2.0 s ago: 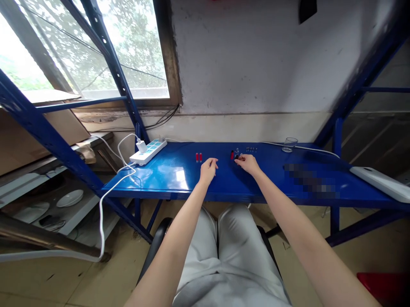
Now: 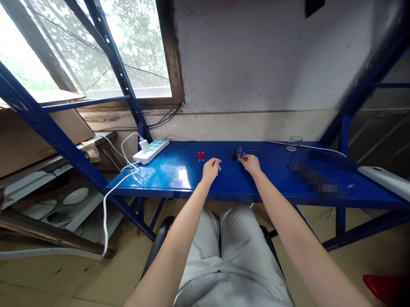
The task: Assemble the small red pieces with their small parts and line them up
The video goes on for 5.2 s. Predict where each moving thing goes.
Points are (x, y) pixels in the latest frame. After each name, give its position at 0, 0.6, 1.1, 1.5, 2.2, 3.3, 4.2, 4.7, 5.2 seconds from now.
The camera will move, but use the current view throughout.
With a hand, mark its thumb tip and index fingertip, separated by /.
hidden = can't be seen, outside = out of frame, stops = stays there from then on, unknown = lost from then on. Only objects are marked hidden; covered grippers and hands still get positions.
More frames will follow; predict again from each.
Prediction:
small red tube: (199, 156) (199, 156) (199, 156) (199, 156) (199, 156) (199, 156) (199, 156) (210, 136) (213, 135)
small red tube: (203, 156) (203, 156) (203, 156) (203, 156) hidden (212, 155) (233, 156) stops
left hand: (218, 160)/(222, 163) (217, 160)/(222, 163) (222, 164)/(225, 166) (226, 165)/(226, 167) (207, 160)/(201, 149) (214, 158)/(215, 158) (214, 155)/(216, 157) (212, 142)/(206, 137) (213, 139)/(207, 137)

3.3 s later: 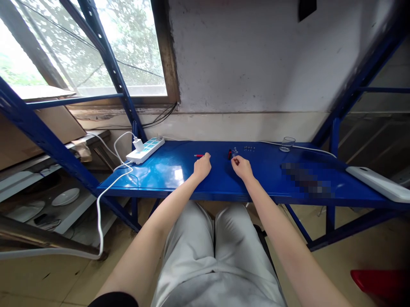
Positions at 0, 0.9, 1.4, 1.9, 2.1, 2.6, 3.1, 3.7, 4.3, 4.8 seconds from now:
small red tube: (199, 156) (199, 156) (205, 135) (208, 134) (210, 133) (207, 134) (208, 155) (204, 158) (199, 161) (202, 162)
small red tube: (207, 155) (228, 156) (225, 155) (225, 154) (226, 154) (227, 153) (229, 153) (229, 156) stops
left hand: (209, 158)/(210, 158) (209, 155)/(211, 157) (207, 142)/(202, 137) (209, 139)/(202, 136) (210, 139)/(204, 136) (208, 139)/(202, 136) (210, 161)/(208, 159) (207, 160)/(207, 164) (201, 160)/(201, 162) (204, 166)/(201, 166)

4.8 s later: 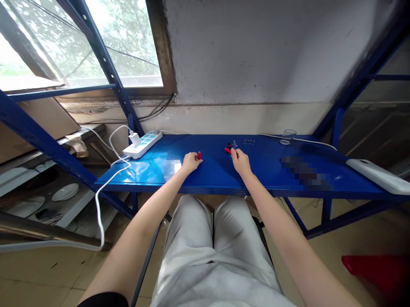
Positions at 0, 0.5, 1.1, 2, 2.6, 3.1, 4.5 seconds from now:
small red tube: (228, 151) (228, 151) (221, 146) (216, 146) (213, 148) (213, 146) (234, 154)
small clear cap: hidden hidden hidden hidden (219, 149) (222, 148) (236, 153)
left hand: (202, 160)/(199, 161) (203, 160)/(199, 161) (216, 144)/(217, 138) (213, 141)/(211, 151) (212, 141)/(207, 151) (211, 145)/(209, 147) (185, 148)/(188, 151)
right hand: (232, 150)/(233, 158) (232, 150)/(233, 158) (226, 140)/(224, 153) (222, 140)/(221, 152) (222, 153)/(221, 152) (226, 150)/(225, 150) (231, 156)/(234, 159)

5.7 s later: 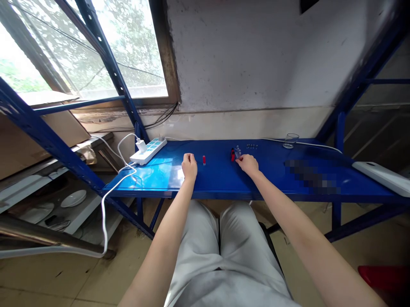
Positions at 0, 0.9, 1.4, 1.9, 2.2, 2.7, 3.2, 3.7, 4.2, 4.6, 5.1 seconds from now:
small red tube: (204, 159) (205, 159) (209, 159) (208, 159) (204, 158) (202, 158) (208, 163) (210, 166) (234, 162) stops
left hand: (191, 155)/(194, 156) (204, 160)/(206, 158) (207, 158)/(208, 157) (205, 156)/(207, 158) (202, 155)/(204, 157) (199, 154)/(200, 157) (208, 159)/(207, 160) (210, 161)/(208, 163) (204, 160)/(203, 163) stops
right hand: (237, 160)/(239, 162) (218, 154)/(218, 159) (214, 157)/(215, 164) (215, 158)/(215, 162) (215, 159)/(214, 159) (213, 162)/(212, 162) (210, 162)/(210, 163) (209, 166)/(209, 167) (230, 162)/(232, 164) stops

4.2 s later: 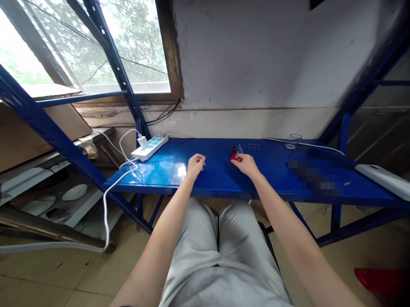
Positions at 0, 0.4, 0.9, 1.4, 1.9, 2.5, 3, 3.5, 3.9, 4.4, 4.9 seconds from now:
small red tube: (236, 160) (238, 159) (235, 158) (234, 159) (234, 159) (233, 155) (230, 158) (220, 153) (208, 153) stops
small clear cap: hidden hidden hidden (240, 161) (240, 161) (240, 160) (240, 161) (238, 157) (220, 146) (214, 157) (214, 156)
left hand: (205, 157)/(204, 160) (206, 159)/(206, 162) (206, 159)/(205, 162) (206, 159)/(206, 162) (220, 165)/(223, 156) (234, 164)/(237, 153) (228, 159)/(228, 158) (219, 155)/(218, 154) (207, 152)/(206, 152) stops
right hand: (231, 161)/(233, 163) (236, 161)/(238, 162) (234, 160)/(236, 162) (238, 162)/(241, 164) (238, 163)/(243, 164) (239, 163)/(242, 164) (240, 163)/(242, 164) (239, 160)/(239, 162) (221, 152)/(220, 153) (217, 160)/(218, 161) (217, 160)/(218, 161)

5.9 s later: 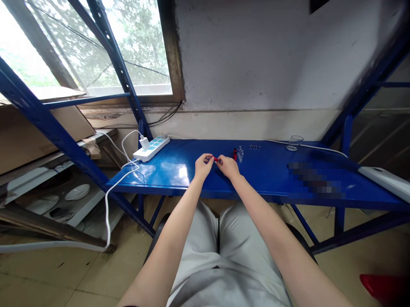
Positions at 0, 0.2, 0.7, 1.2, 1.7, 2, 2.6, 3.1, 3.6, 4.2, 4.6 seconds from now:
small red tube: (215, 159) (213, 158) (211, 157) (202, 156) stops
small red tube: (235, 156) (235, 156) (235, 156) (235, 156) (235, 156) (235, 156) (235, 156) (234, 154) (233, 158) (229, 158) (225, 159)
left hand: (213, 158)/(213, 156) (214, 158)/(211, 154) (215, 160)/(214, 162) (203, 159)/(201, 160) (201, 161)/(199, 161) (201, 161)/(199, 161) (224, 159)/(228, 154) (233, 164)/(238, 154) (234, 159)/(234, 158) (227, 158)/(226, 159) (222, 159)/(222, 160)
right hand: (217, 162)/(218, 162) (216, 161)/(216, 162) (216, 162)/(216, 161) (216, 162)/(217, 160) (217, 161)/(217, 160) (221, 155)/(219, 155) (251, 158)/(252, 155) (245, 162)/(245, 161) (240, 162)/(244, 163) stops

